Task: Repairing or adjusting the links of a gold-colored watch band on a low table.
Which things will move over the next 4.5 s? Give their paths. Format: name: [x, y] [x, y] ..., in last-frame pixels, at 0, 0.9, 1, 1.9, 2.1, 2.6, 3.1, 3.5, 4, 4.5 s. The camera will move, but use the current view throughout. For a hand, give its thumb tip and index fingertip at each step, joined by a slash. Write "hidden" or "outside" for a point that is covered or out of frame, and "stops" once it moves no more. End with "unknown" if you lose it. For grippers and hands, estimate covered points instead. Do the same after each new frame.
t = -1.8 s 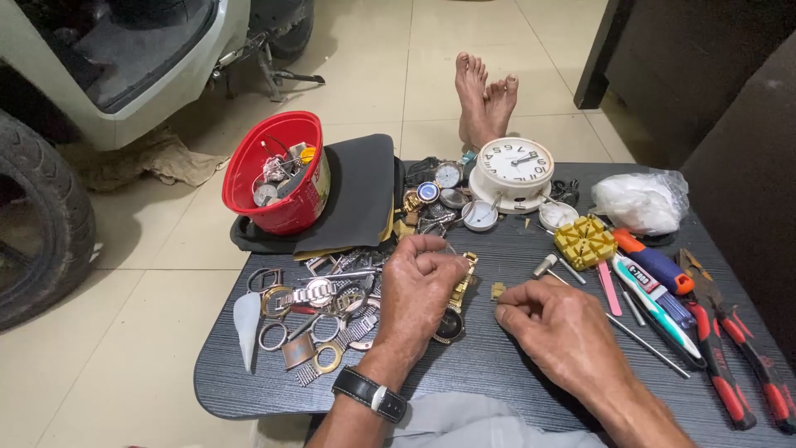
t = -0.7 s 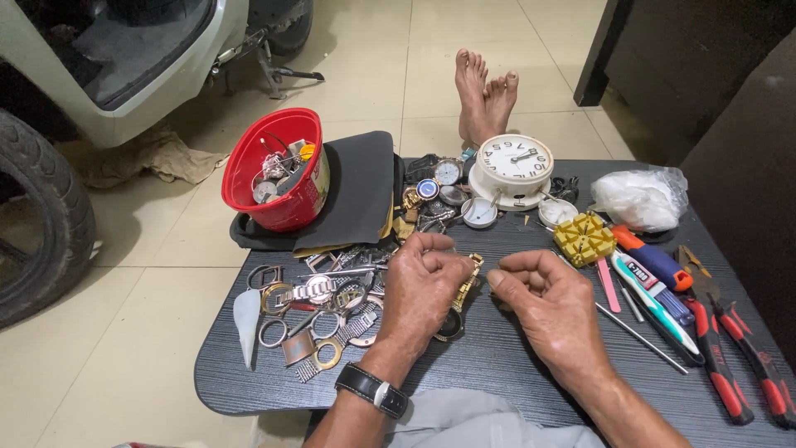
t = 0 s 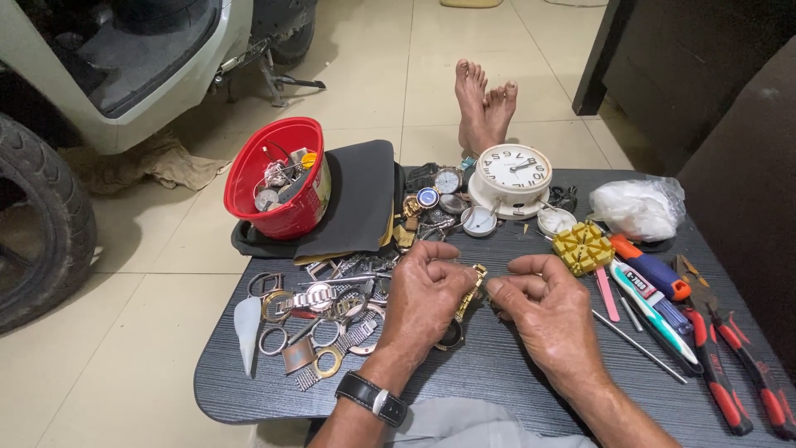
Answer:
right hand: [494, 290]/[508, 270] [490, 293]/[500, 277] [492, 294]/[498, 274] [494, 296]/[505, 278] [490, 298]/[501, 281] [495, 298]/[492, 287] [500, 293]/[507, 273] [493, 296]/[504, 281] stops

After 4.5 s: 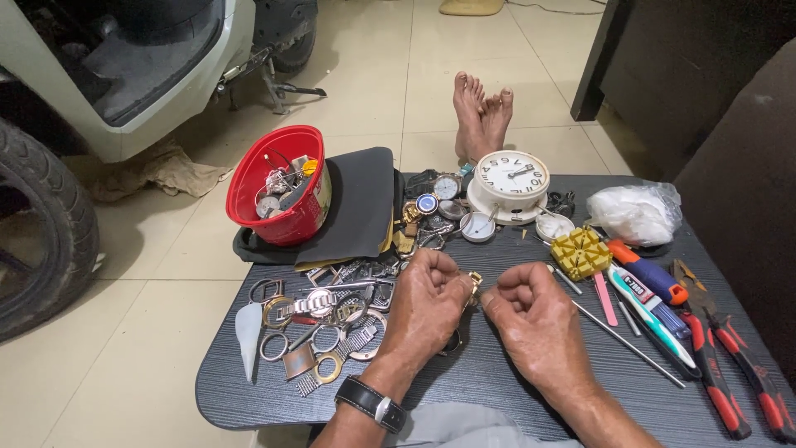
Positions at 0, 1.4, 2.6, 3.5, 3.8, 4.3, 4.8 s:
gold wristwatch with black dial: [468, 307] [469, 311] [469, 310] [470, 314] [467, 324] [459, 323] [458, 326]
right hand: [488, 301]/[498, 290] [486, 300]/[489, 286] [489, 304]/[491, 287] [491, 304]/[500, 286] [491, 306]/[498, 289] [490, 298]/[487, 295] [487, 306]/[486, 311]

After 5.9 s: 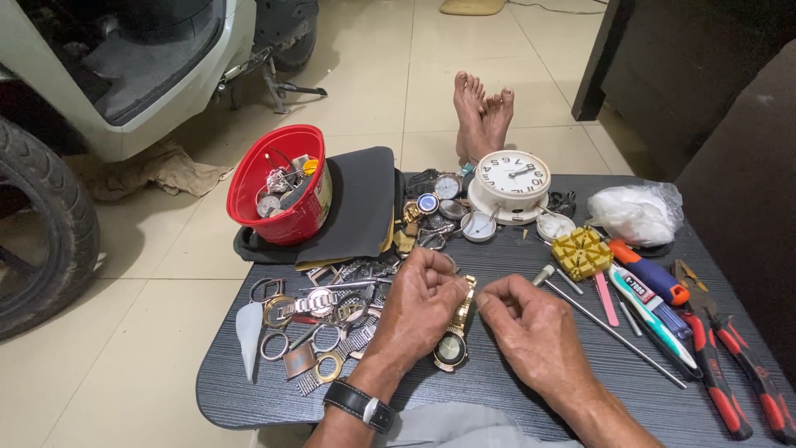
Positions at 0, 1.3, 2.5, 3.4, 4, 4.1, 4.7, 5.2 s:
gold wristwatch with black dial: [458, 324] [463, 324] [473, 321] [472, 320] [476, 317] [477, 318] [476, 322] [475, 326]
left hand: [463, 287]/[454, 270] [468, 290]/[459, 278] [473, 290]/[477, 300] [467, 291]/[474, 304] [473, 289]/[476, 298] [474, 290]/[477, 297] [478, 294]/[484, 297] [479, 294]/[485, 298]
right hand: [484, 305]/[480, 309] [482, 304]/[480, 280] [491, 301]/[486, 278] [493, 305]/[498, 275] [511, 291]/[496, 279] [505, 278]/[488, 299] [497, 295]/[492, 287] [509, 285]/[500, 280]

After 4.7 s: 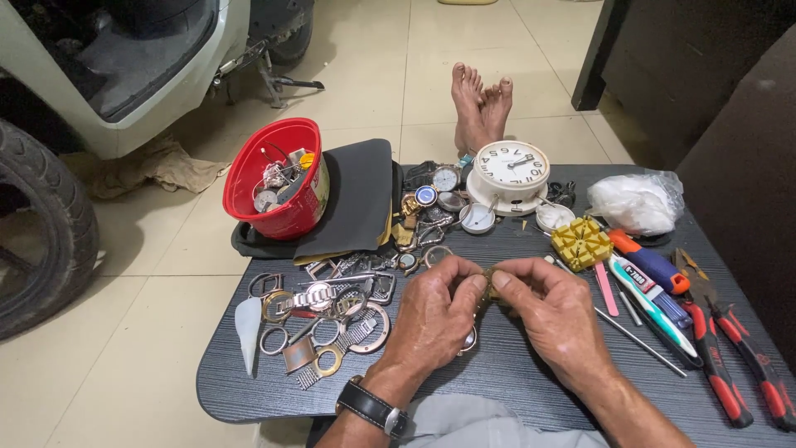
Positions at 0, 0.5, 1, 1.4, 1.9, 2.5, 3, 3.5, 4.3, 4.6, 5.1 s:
left hand: [478, 285]/[484, 287] [479, 284]/[486, 288] [482, 287]/[483, 283] [481, 291]/[486, 285] [484, 286]/[488, 281] [485, 289]/[484, 293] [473, 282]/[482, 282] [472, 287]/[475, 270] [474, 289]/[476, 271] [476, 291]/[476, 270] [475, 289]/[468, 260]
right hand: [497, 285]/[492, 277] [509, 275]/[501, 271] [501, 289]/[494, 276] [501, 288]/[494, 275] [509, 281]/[505, 264] [503, 281]/[497, 266] [503, 281]/[501, 264] [506, 278]/[502, 266] [507, 284]/[503, 270] [507, 287]/[501, 274] [502, 290]/[495, 276]

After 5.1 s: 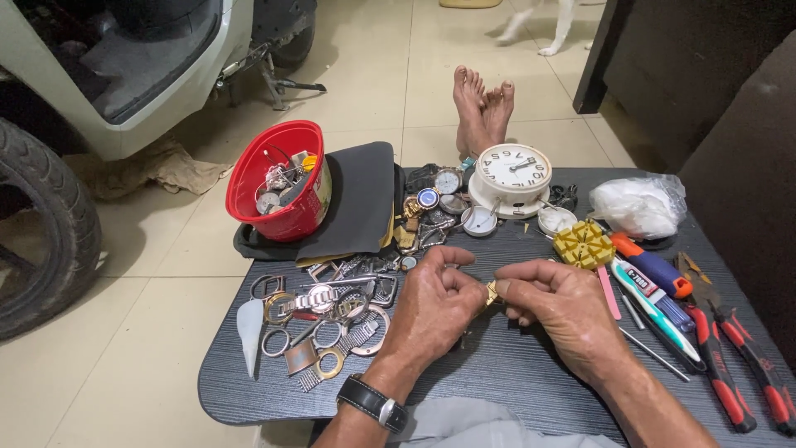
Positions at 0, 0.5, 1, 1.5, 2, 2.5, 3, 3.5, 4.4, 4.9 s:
gold wristwatch with black dial: [480, 309] [469, 303] [468, 294] [466, 296] [468, 302] [471, 307] stops
left hand: [477, 291]/[470, 262] [470, 281]/[457, 252] [466, 267]/[448, 242] [464, 260]/[443, 236] [467, 270]/[447, 237] [475, 277]/[458, 246] [473, 278]/[460, 249] [472, 277]/[464, 249] [476, 274]/[466, 252] [476, 284]/[463, 252]
right hand: [504, 293]/[497, 279] [515, 287]/[500, 274] [493, 295]/[490, 286] [499, 285]/[497, 279] [505, 266]/[499, 261] [497, 270]/[499, 259] [498, 269]/[498, 261] [496, 263]/[501, 257] [494, 267]/[501, 259] [492, 270]/[498, 261]

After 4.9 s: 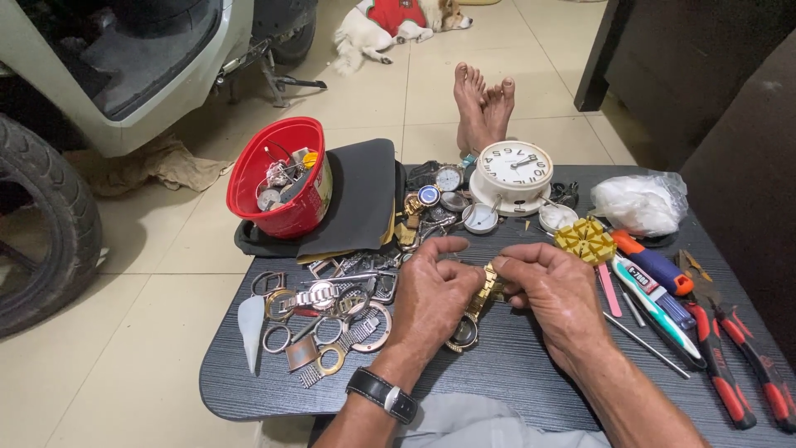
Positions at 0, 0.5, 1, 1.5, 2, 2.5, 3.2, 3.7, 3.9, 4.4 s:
right hand: [493, 266]/[499, 257] [494, 269]/[498, 258] [489, 270]/[499, 262] [489, 276]/[497, 266] [506, 290]/[498, 285] [502, 289]/[498, 288] stops

